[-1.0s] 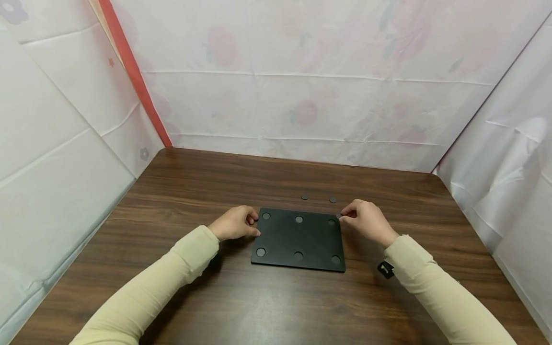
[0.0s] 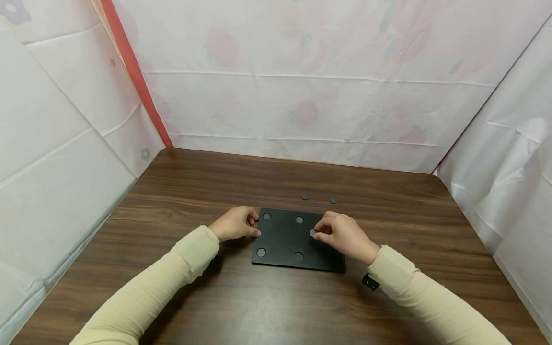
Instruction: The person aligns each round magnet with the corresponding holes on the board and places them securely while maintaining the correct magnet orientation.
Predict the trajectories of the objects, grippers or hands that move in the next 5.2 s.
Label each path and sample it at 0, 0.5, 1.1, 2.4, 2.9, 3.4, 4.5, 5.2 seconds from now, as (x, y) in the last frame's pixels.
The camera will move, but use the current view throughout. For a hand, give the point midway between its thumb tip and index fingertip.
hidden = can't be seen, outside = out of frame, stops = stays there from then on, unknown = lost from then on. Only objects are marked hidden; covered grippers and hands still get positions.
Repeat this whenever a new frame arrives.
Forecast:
round dark gray magnet: (313, 233) (303, 245) (299, 256) stops
right hand: (307, 237) (297, 249) (292, 258) (291, 258) (292, 256) (313, 219) (330, 194) (327, 200)

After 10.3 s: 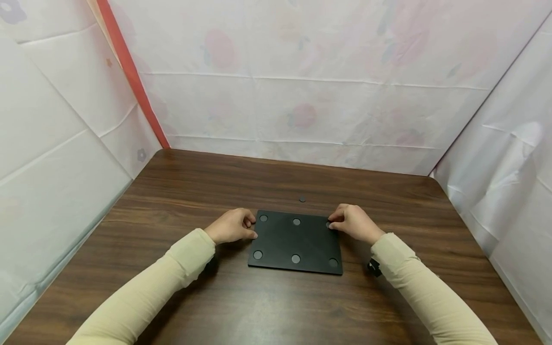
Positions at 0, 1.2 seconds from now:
right hand: (322, 226) (306, 190)

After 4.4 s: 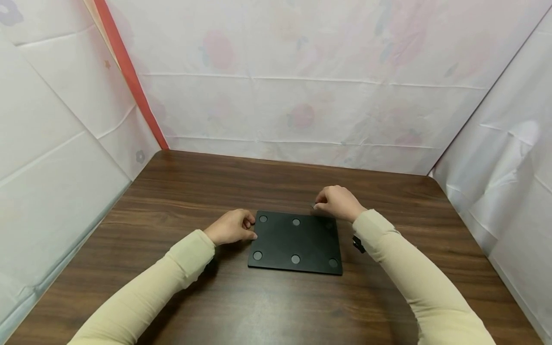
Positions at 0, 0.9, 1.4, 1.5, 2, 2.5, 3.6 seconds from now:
round dark gray magnet: (313, 207) (328, 225) (330, 246) (331, 249) (332, 261) stops
right hand: (308, 207) (323, 228) (325, 249) (326, 253) (326, 264) stops

